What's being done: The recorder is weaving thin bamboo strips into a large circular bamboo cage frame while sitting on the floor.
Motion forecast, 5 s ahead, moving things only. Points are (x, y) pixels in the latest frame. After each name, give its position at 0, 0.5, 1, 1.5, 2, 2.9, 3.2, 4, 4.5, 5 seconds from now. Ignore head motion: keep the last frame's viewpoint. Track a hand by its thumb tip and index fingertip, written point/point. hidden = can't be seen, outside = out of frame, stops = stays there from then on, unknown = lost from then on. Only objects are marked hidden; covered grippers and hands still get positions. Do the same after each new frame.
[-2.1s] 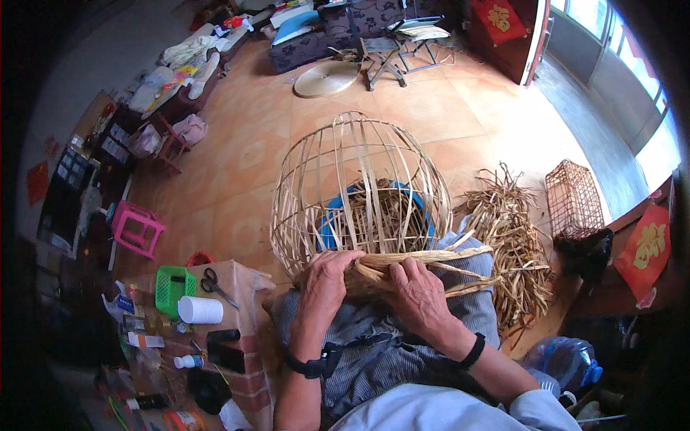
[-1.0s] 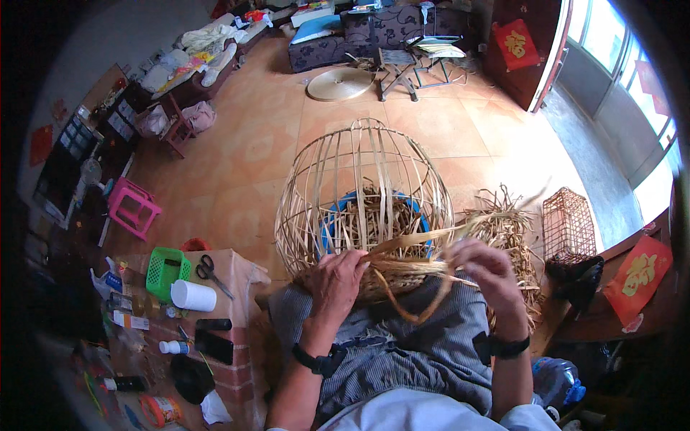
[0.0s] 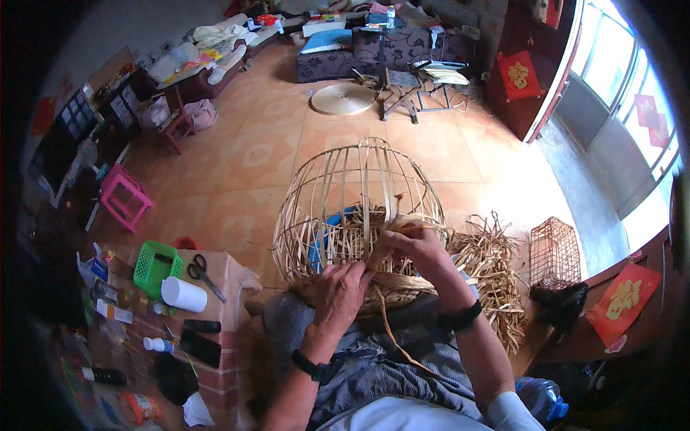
round bamboo cage frame: (360, 224) (356, 224) (355, 224) (359, 224) (368, 221) (366, 221) (367, 222) (370, 213) (365, 224) (373, 224)
bundle of tan weaving strips: (390, 253) (382, 255) (386, 254) (395, 257) (399, 276) (402, 278) (393, 277) (373, 285) (367, 289) (377, 291)
left hand: (369, 275)/(365, 270) (365, 276)/(366, 271) (371, 272)/(367, 271) (374, 271)/(370, 265) (374, 271)/(366, 267) (371, 285)/(383, 269) (368, 278)/(377, 269) (345, 275)/(347, 269) (340, 276)/(340, 269) (322, 273)/(321, 266)
right hand: (388, 230)/(383, 235) (382, 254)/(378, 241) (382, 242)/(386, 241) (394, 244)/(398, 236) (407, 278)/(412, 275) (424, 261)/(422, 279) (416, 270)/(413, 274) (377, 276)/(377, 275) (390, 278)/(384, 287) (516, 285)/(508, 281)

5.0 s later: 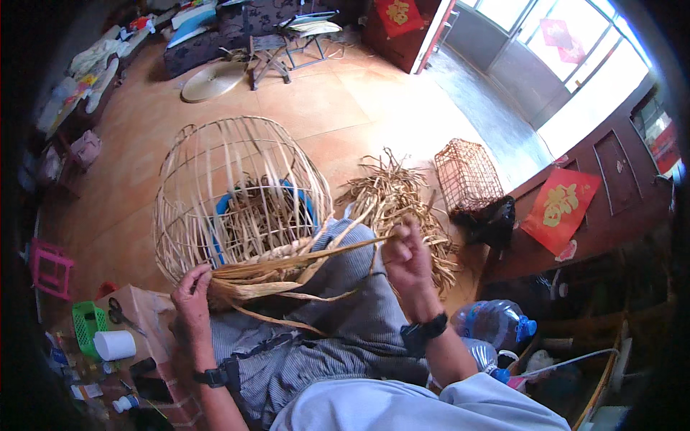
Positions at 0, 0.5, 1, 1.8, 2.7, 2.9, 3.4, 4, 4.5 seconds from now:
round bamboo cage frame: (239, 205) (245, 205) (240, 205) (241, 207) (241, 207) (243, 202) (236, 204) (213, 215) (208, 216)
bundle of tan weaving strips: (259, 276) (254, 280) (252, 283) (250, 285) (249, 287) (253, 281) (264, 277) (250, 280) (249, 275)
single long tan strip: hidden hidden hidden hidden (400, 242) (422, 225) (418, 218) (327, 296) (289, 283)
left hand: (207, 274)/(204, 267) (195, 274)/(194, 268) (189, 278)/(189, 273) (188, 281)/(188, 275) (189, 282)/(190, 278) (193, 279)/(193, 274) (207, 275)/(206, 269) (202, 294)/(206, 284) (249, 334)/(250, 326)
right hand: (417, 222)/(404, 221) (420, 261)/(416, 262) (408, 270)/(409, 258) (403, 272)/(404, 271) (397, 253)/(398, 252) (419, 225)/(421, 231) (430, 208)/(419, 206) (342, 290)/(327, 296) (348, 261)/(332, 260)

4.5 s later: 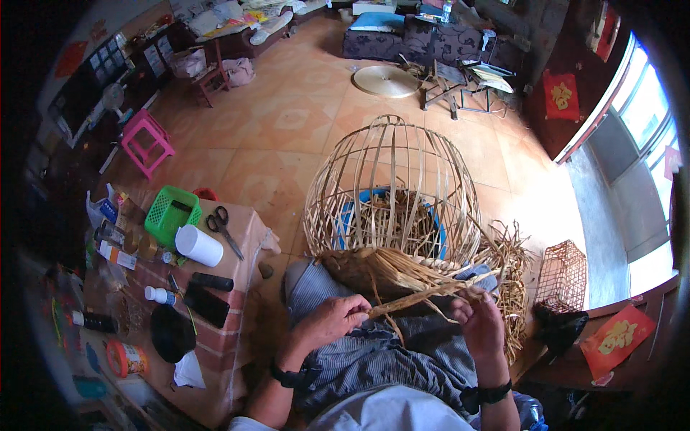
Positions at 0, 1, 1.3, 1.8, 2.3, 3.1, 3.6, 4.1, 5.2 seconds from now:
bundle of tan weaving strips: (404, 270) (404, 270) (399, 265) (392, 258) (388, 258) (389, 260) (390, 264) (395, 263) (397, 264)
single long tan strip: (431, 292) (418, 278) (412, 258) (408, 250) hidden hidden hidden hidden hidden
left hand: (364, 315)/(366, 309) (379, 280)/(379, 272) (366, 255)/(365, 247) (371, 248)/(366, 241) (366, 252)/(366, 239) (362, 248)/(363, 241) (363, 250)/(364, 246) (363, 257)/(363, 249) (368, 252)/(374, 237)
right hand: (486, 298)/(472, 291) (394, 295)/(392, 281) (413, 256)/(415, 254) (390, 251)/(395, 244) (382, 257)/(387, 248) (370, 252)/(375, 248) (382, 268)/(388, 258) (408, 275)/(415, 256) (420, 273)/(421, 258)

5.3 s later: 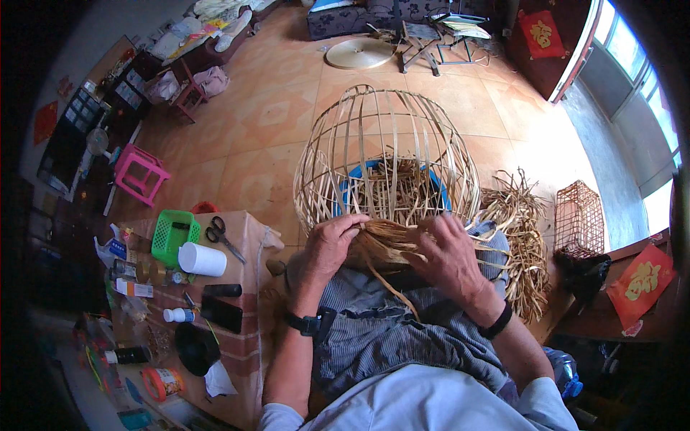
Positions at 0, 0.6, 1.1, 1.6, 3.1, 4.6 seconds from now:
bundle of tan weaving strips: (394, 237) (401, 233) (402, 234) (400, 246) (398, 216) (395, 223)
left hand: (358, 230)/(364, 214) (360, 224)/(367, 217) (365, 224)/(369, 216) (370, 245)/(370, 220) (372, 231)/(369, 219) (367, 224)/(366, 215)
right hand: (412, 256)/(414, 235) (395, 263)/(397, 248) (378, 288)/(388, 268) (386, 283)/(383, 282) (378, 218)/(376, 214) (404, 226)/(413, 201)

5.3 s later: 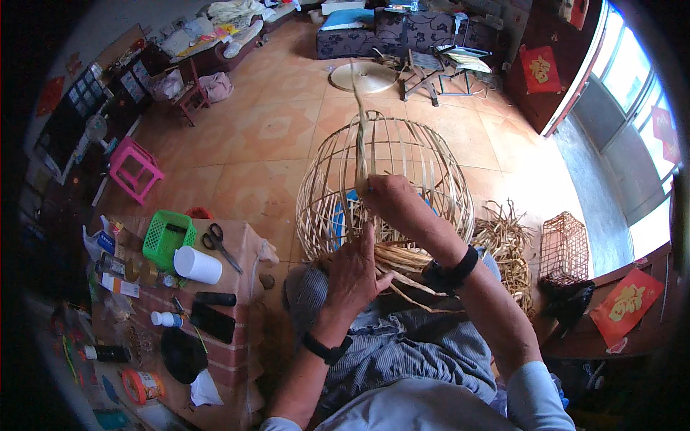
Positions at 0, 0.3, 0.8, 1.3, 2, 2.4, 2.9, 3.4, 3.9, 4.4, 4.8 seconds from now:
bundle of tan weaving strips: (383, 239) (387, 244) (391, 244) (397, 256) (393, 256) (408, 258) (403, 260) (399, 264) (408, 263) (405, 264) (402, 264)
left hand: (389, 274)/(368, 224) (384, 279)/(373, 225) (385, 282)/(369, 224) (382, 279)/(374, 226) (365, 249)/(374, 240) (370, 252)/(385, 238) (367, 247)/(369, 240) (366, 248)/(367, 236) (370, 245)/(371, 238) (358, 246)/(370, 238) (351, 262)/(366, 245)
right hand: (366, 194)/(365, 192) (377, 205)/(375, 200) (386, 216)/(389, 201) (410, 256)/(421, 254) (395, 251)/(404, 246) (456, 239)/(448, 244) (452, 237)/(448, 247) (429, 258)/(428, 268) (497, 256)/(487, 260) (391, 316)/(393, 287) (378, 309)/(383, 299)

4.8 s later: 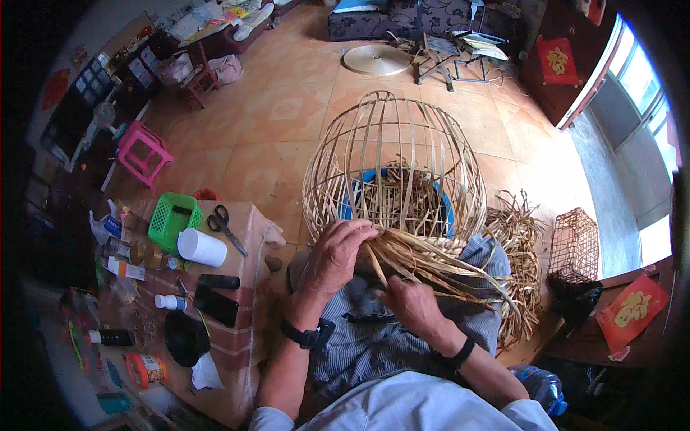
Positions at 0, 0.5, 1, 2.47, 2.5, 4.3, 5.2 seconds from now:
bundle of tan weaving strips: (410, 251) (405, 248) (404, 249) (405, 256) (405, 256) (393, 241) (401, 238)
left hand: (356, 246)/(373, 230) (356, 247)/(366, 225) (357, 250)/(365, 231) (362, 255)/(372, 235) (364, 254)/(372, 234) (378, 220)/(369, 224) (378, 235)/(381, 219)
right hand: (383, 296)/(389, 286) (400, 277)/(406, 262) (392, 295)/(393, 284) (351, 305)/(361, 312) (355, 299)/(363, 308) (378, 198)/(373, 190) (405, 246)/(415, 237)

